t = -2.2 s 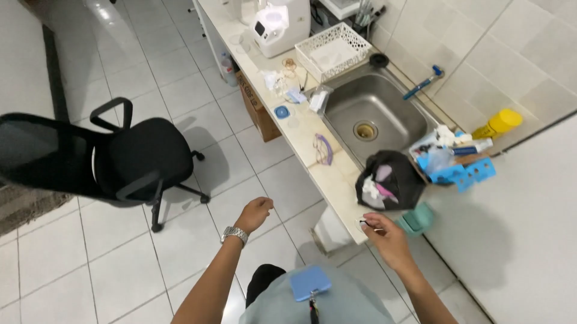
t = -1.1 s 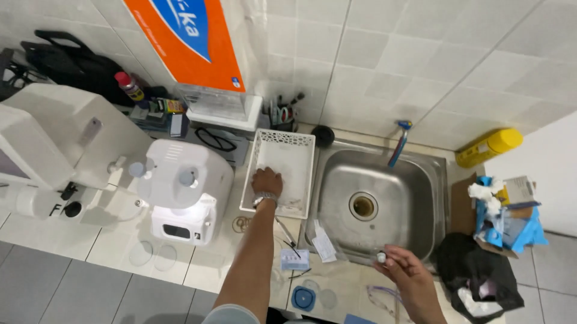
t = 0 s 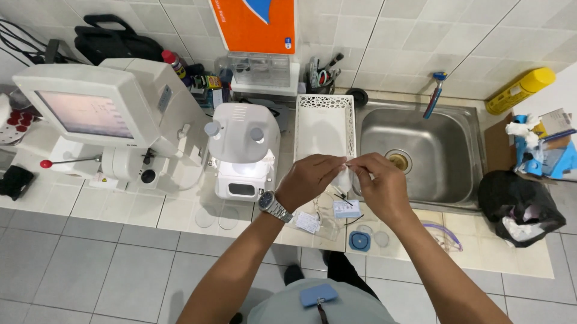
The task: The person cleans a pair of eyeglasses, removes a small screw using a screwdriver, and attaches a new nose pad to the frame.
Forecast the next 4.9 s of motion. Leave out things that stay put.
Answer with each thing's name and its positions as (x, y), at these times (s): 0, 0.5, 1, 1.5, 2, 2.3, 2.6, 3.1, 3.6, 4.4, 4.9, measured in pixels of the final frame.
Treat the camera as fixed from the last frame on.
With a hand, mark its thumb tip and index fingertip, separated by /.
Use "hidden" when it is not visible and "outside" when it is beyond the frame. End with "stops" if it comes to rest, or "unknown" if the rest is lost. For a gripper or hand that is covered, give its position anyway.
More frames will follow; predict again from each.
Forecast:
clear lens with round blocking pad: hidden (346, 154) (335, 161) (332, 152) (327, 143) (327, 144) (330, 139) (308, 171) (315, 196) (320, 197) (330, 197)
white tissue: (343, 178) (338, 171) (340, 179) (334, 173) (329, 164) (325, 168) (343, 156) (328, 128) stops
left hand: (341, 166)/(347, 159) (328, 161)/(328, 146) (340, 170)/(335, 156) (333, 165)/(333, 156) (332, 149)/(327, 141) (331, 148)/(327, 141) (333, 146)/(330, 139) (312, 176)/(307, 176) (317, 199)/(316, 199) (313, 197)/(317, 194) (322, 195)/(325, 192)
right hand: (355, 166)/(349, 166) (355, 157)/(357, 154) (343, 164)/(345, 154) (334, 167)/(329, 151) (332, 151)/(330, 140) (321, 157)/(321, 147) (342, 141)/(338, 133) (345, 134)/(335, 118) (319, 198)/(319, 198) (323, 196)/(327, 193) (334, 196)/(336, 193)

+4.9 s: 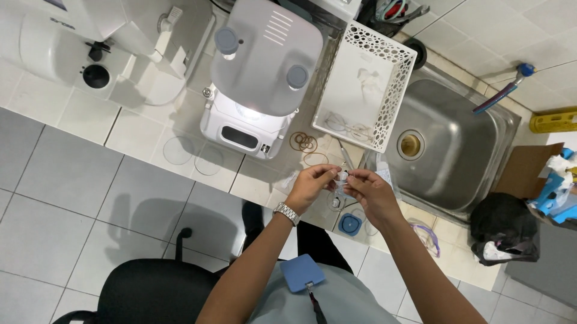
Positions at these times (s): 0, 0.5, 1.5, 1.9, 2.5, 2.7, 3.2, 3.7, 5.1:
clear lens with round blocking pad: (343, 176) (344, 176) (340, 175) (339, 176) (340, 177) (351, 185) (396, 225) (419, 319) hidden
round wire eyeglasses with black tips: (339, 190) (340, 190) (335, 189) (337, 190) (339, 190) (339, 198) (363, 233) (368, 311) (343, 171)
small silver screwdriver: (345, 155) (345, 155) (345, 155) (345, 155) (345, 155) (345, 155) (345, 155) (345, 155) (371, 171)
left hand: (335, 171)/(338, 168) (335, 177)/(337, 166) (330, 175)/(333, 163) (335, 184)/(334, 163) (351, 183)/(338, 167) (351, 184)/(348, 182) (408, 210)/(411, 242) (433, 303)/outside (344, 155)/(344, 157)
right hand: (349, 179)/(350, 173) (355, 178)/(352, 172) (348, 179)/(352, 170) (348, 179)/(351, 171) (354, 179)/(352, 175) (403, 175)/(400, 161) (413, 228)/(418, 218) outside (374, 171)/(370, 168)

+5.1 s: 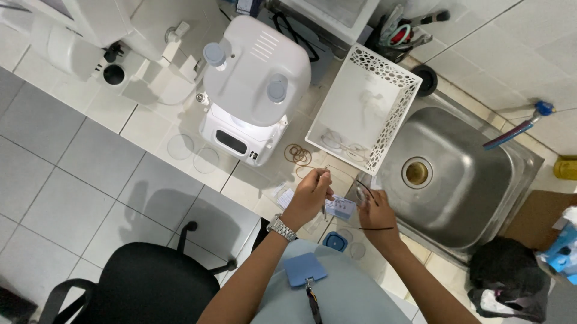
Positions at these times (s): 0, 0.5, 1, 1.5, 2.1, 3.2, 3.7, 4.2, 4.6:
clear lens with round blocking pad: hidden (344, 170) (344, 170) (344, 170) (345, 172) (345, 172) (345, 172) (345, 173) (383, 195)
round wire eyeglasses with black tips: (328, 191) (352, 178) (348, 172) (348, 173) (348, 174) (349, 174) (348, 173) (343, 193) (364, 219)
small silver screwdriver: (361, 195) (358, 181) (355, 165) (353, 165) (364, 163) (355, 162) (359, 162) (391, 150) (422, 183)
left hand: (327, 174)/(331, 177) (349, 168)/(344, 165) (350, 170)/(346, 164) (351, 170)/(346, 163) (352, 172)/(346, 166) (351, 173)/(347, 168) (351, 172)/(347, 167) (344, 161)/(360, 171) (386, 175)/(403, 196)
right hand: (363, 195)/(362, 192) (388, 173)/(382, 160) (362, 170)/(352, 163) (360, 170)/(351, 165) (362, 164)/(358, 165) (356, 162)/(360, 172) (360, 164)/(366, 176) (389, 163)/(376, 153) (402, 194)/(398, 181)

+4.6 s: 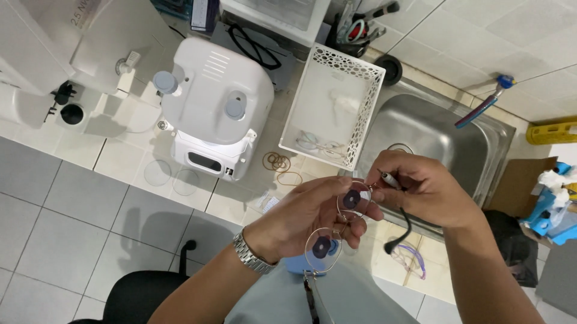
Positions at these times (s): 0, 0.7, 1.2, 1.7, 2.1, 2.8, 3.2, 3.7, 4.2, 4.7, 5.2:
clear lens with round blocking pad: (352, 199) (380, 252) (396, 276) (396, 293) hidden hidden hidden hidden hidden hidden hidden
round wire eyeglasses with black tips: (339, 225) (354, 272) (362, 293) (363, 309) (352, 291) (380, 228) (370, 206) (374, 209) (377, 211) (295, 215) (298, 215)
small silver screwdriver: (389, 180) (426, 234) (443, 269) (441, 288) (413, 263) (402, 227) (388, 222) (389, 225) (391, 227) (392, 227) (393, 221)
left hand: (352, 179)/(373, 197) (387, 227)/(400, 261) (410, 252)/(418, 302) (421, 278)/outside (392, 260)/(391, 286) (374, 216)/(365, 224) (369, 215)/(364, 192) (378, 214)/(369, 194) (380, 216)/(371, 193) (383, 212)/(369, 192) (389, 208)/(371, 190)
right hand: (373, 194)/(368, 181) (407, 244)/(406, 243) (443, 267)/(425, 270) (439, 287)/(426, 286) (409, 267)/(400, 267) (415, 240)/(388, 205) (399, 242)/(380, 202) (401, 244)/(382, 204) (400, 245)/(383, 204) (391, 238)/(395, 225) (393, 230)/(396, 220)

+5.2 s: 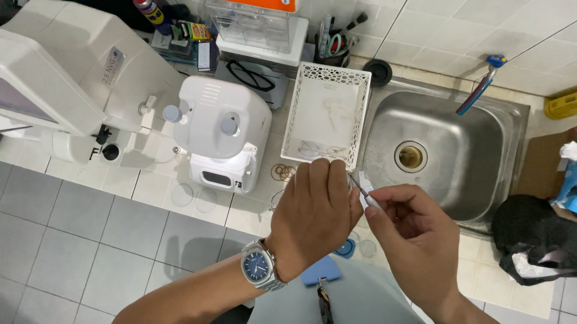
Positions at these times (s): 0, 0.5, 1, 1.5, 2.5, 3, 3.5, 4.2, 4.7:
round wire eyeglasses with black tips: (277, 200) (274, 200) (273, 199) (275, 194) (335, 178) (371, 169) (372, 164) (368, 163) (346, 174)
small silver screwdriver: (371, 200) (364, 198) (365, 199) (370, 199) (378, 216) (372, 206) (388, 216) (386, 209) (383, 193)
left hand: (355, 184)/(338, 171) (349, 184)/(334, 170) (351, 185)/(335, 177) (353, 185)/(338, 166) (369, 205)/(385, 165) (360, 199)/(368, 156) (357, 194)/(368, 148) (357, 188)/(368, 145) (350, 186)/(351, 136)
right hand: (372, 208)/(374, 199) (367, 202)/(364, 195) (373, 194)/(363, 201) (375, 210)/(372, 197) (383, 223)/(377, 210) (377, 212)/(371, 200) (377, 213)/(382, 197) (379, 203)/(380, 193) (396, 201)/(378, 174)

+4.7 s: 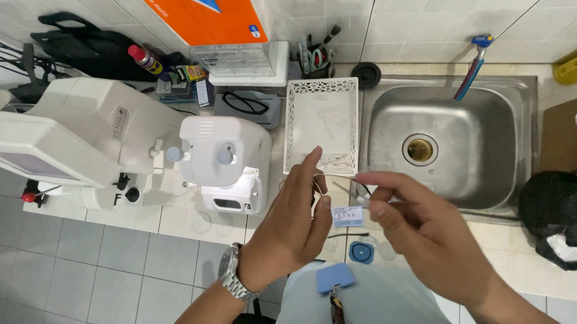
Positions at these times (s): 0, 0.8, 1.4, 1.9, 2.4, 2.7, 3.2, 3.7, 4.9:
clear lens with round blocking pad: hidden (332, 206) (343, 222) (355, 229) (349, 231) (347, 239) (349, 243) (350, 248) hidden
round wire eyeglasses with black tips: (322, 189) (321, 237) (325, 252) (334, 254) (336, 252) (334, 257) (335, 264) (335, 264) (343, 200)
small silver screwdriver: (362, 201) (391, 190) (385, 200) (393, 218) (393, 201) (388, 209) (388, 213) (389, 212) (348, 172)
left hand: (327, 200)/(321, 153) (336, 183)/(343, 145) (353, 202)/(378, 163) (358, 210)/(377, 252) (356, 220)/(362, 246) (356, 228)/(363, 252) (359, 229)/(361, 263) (362, 232)/(364, 267) (336, 188)/(335, 186)
right hand: (375, 208)/(356, 184) (363, 195)/(351, 190) (375, 208)/(368, 208) (390, 221)/(380, 216) (385, 212)/(376, 210) (380, 216)/(380, 230) (380, 222)/(396, 236) (386, 227)/(406, 243) (344, 177)/(343, 176)

